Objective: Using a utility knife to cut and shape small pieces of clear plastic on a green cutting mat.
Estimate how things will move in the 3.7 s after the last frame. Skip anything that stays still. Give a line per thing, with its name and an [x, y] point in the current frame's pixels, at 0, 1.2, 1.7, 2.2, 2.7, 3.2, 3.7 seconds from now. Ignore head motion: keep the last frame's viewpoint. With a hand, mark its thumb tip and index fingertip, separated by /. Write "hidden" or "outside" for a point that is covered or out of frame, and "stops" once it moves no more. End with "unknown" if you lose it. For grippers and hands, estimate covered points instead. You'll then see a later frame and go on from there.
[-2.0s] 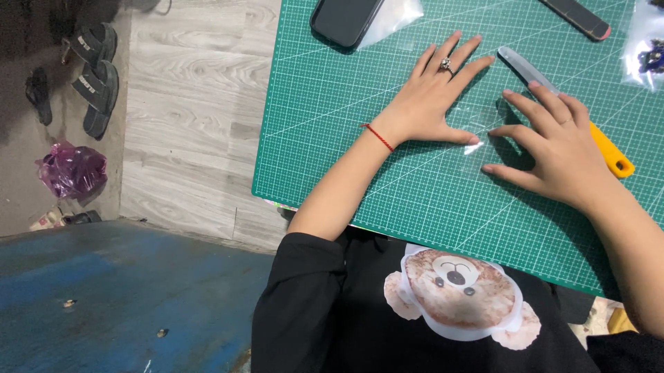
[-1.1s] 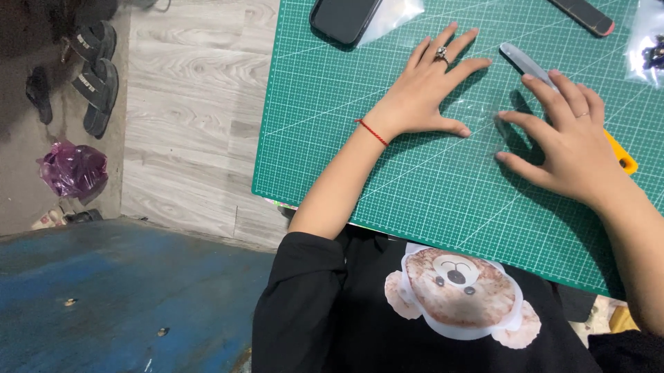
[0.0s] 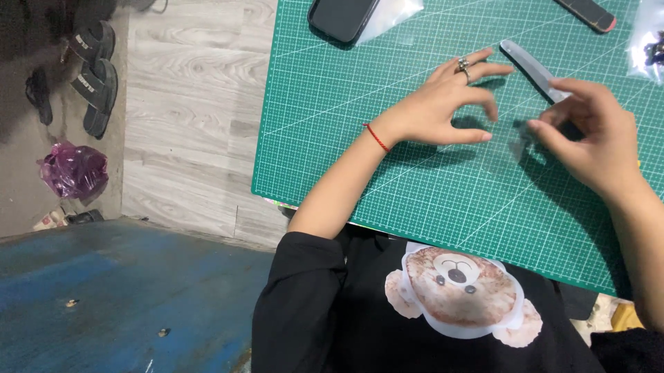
small clear plastic sheet: [505, 137] [509, 124] [523, 115] [523, 115] [513, 102] hidden hidden
left hand: [490, 138]/[487, 127] [487, 123]/[474, 114] [498, 107]/[511, 71] [496, 101]/[511, 71] [489, 73]/[502, 37] [481, 61]/[495, 30] [491, 85]/[494, 34]
right hand: [531, 127]/[549, 84] [539, 120]/[547, 91] [580, 96]/[590, 73] [580, 96]/[588, 73] [550, 116]/[554, 87] [552, 113]/[552, 91] [552, 119]/[549, 97]

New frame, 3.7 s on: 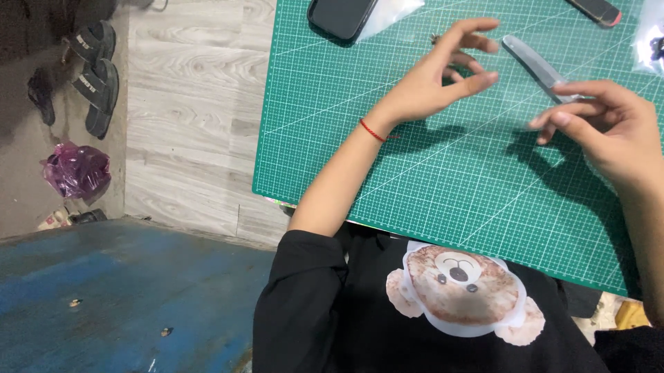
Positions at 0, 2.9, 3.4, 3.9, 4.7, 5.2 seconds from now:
left hand: [492, 80]/[495, 28] [491, 76]/[486, 85] [491, 79]/[486, 88] [493, 74]/[510, 55] [478, 116]/[488, 101] [473, 119]/[475, 99]

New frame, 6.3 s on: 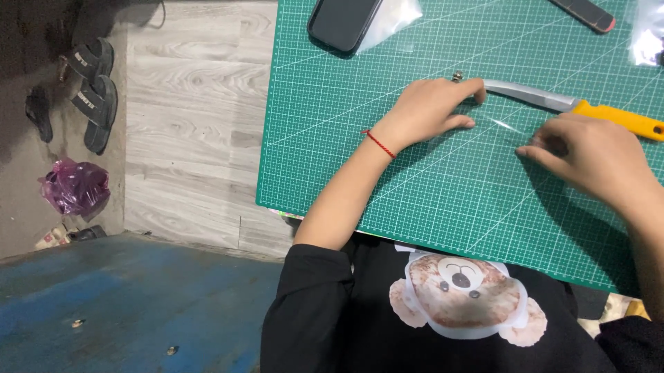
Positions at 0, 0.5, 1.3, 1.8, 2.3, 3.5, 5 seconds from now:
small clear plastic sheet: [493, 137] [493, 135] [489, 138] [475, 141] [468, 141] [463, 135] [466, 135]
left hand: [473, 127]/[475, 103] [474, 127]/[475, 103] [474, 127]/[474, 103] [474, 127]/[474, 103] [464, 118]/[461, 90] [449, 80]/[438, 69] [474, 122]/[448, 60]
right hand: [523, 154]/[545, 155] [525, 134]/[545, 89] [530, 148]/[522, 105] [504, 174]/[486, 144] [489, 172]/[488, 154] [495, 168]/[497, 141] [491, 171]/[496, 132]

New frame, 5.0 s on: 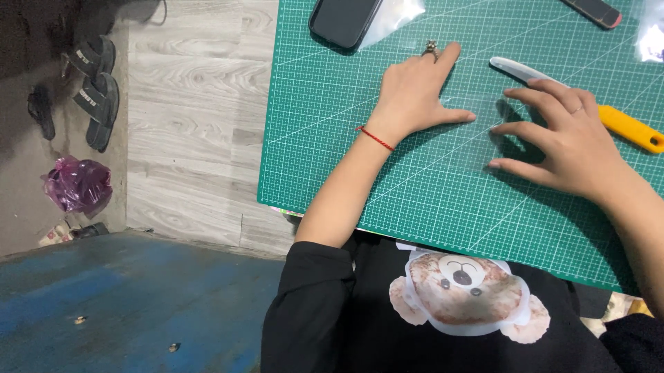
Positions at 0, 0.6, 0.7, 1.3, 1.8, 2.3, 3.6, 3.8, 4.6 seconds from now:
left hand: [477, 120]/[451, 57] [466, 118]/[447, 64] [466, 118]/[447, 64] [464, 103]/[447, 63] [471, 78]/[455, 67] [481, 130]/[467, 73] [491, 159]/[493, 133] [491, 161]/[493, 131] [497, 138]/[498, 125]
right hand: [494, 169]/[499, 130] [497, 162]/[501, 127] [496, 163]/[501, 127] [497, 164]/[497, 126] [498, 163]/[496, 124] [501, 167]/[498, 114] [498, 174]/[504, 98] [500, 189]/[506, 95] [561, 117]/[566, 71]

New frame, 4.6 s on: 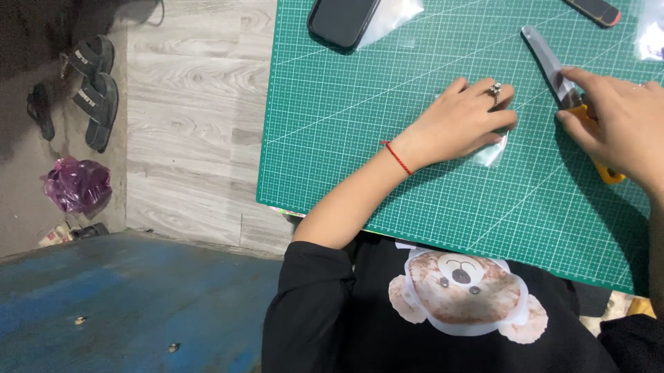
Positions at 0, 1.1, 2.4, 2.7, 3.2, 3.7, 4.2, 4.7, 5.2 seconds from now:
yellow-handled knife: [573, 104] [601, 145] [583, 122] [592, 109] [617, 129] [588, 125] [557, 120] [543, 116] [539, 115]
small clear plastic sheet: [477, 133] [478, 119] [474, 110] stops
left hand: [497, 136]/[499, 123] [485, 91]/[485, 81] [499, 97]/[474, 61] [497, 92]/[474, 62] [497, 92]/[474, 63] [497, 93]/[474, 63] [500, 110]/[474, 63] stops
right hand: [562, 115]/[567, 69] [613, 154]/[579, 138] [579, 138]/[560, 117] [599, 131]/[580, 106] [623, 144]/[600, 124] [591, 141]/[570, 122] [564, 136]/[545, 116] [541, 127]/[533, 110] [536, 128]/[529, 109]

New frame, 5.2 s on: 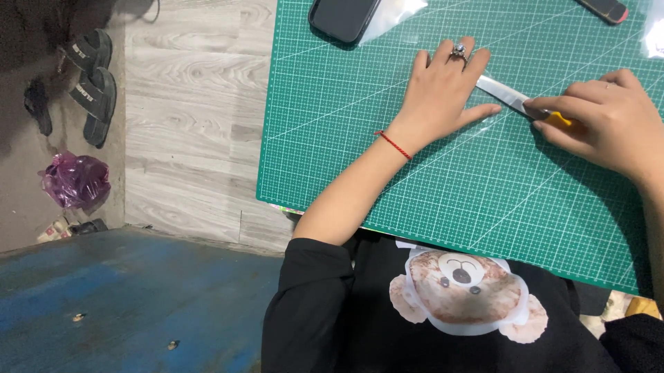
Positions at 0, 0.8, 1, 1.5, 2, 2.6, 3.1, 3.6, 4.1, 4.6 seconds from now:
left hand: [500, 108]/[478, 59] [499, 108]/[477, 60] [498, 108]/[478, 60] [499, 107]/[479, 62] [498, 107]/[479, 64] [498, 107]/[483, 65] stops

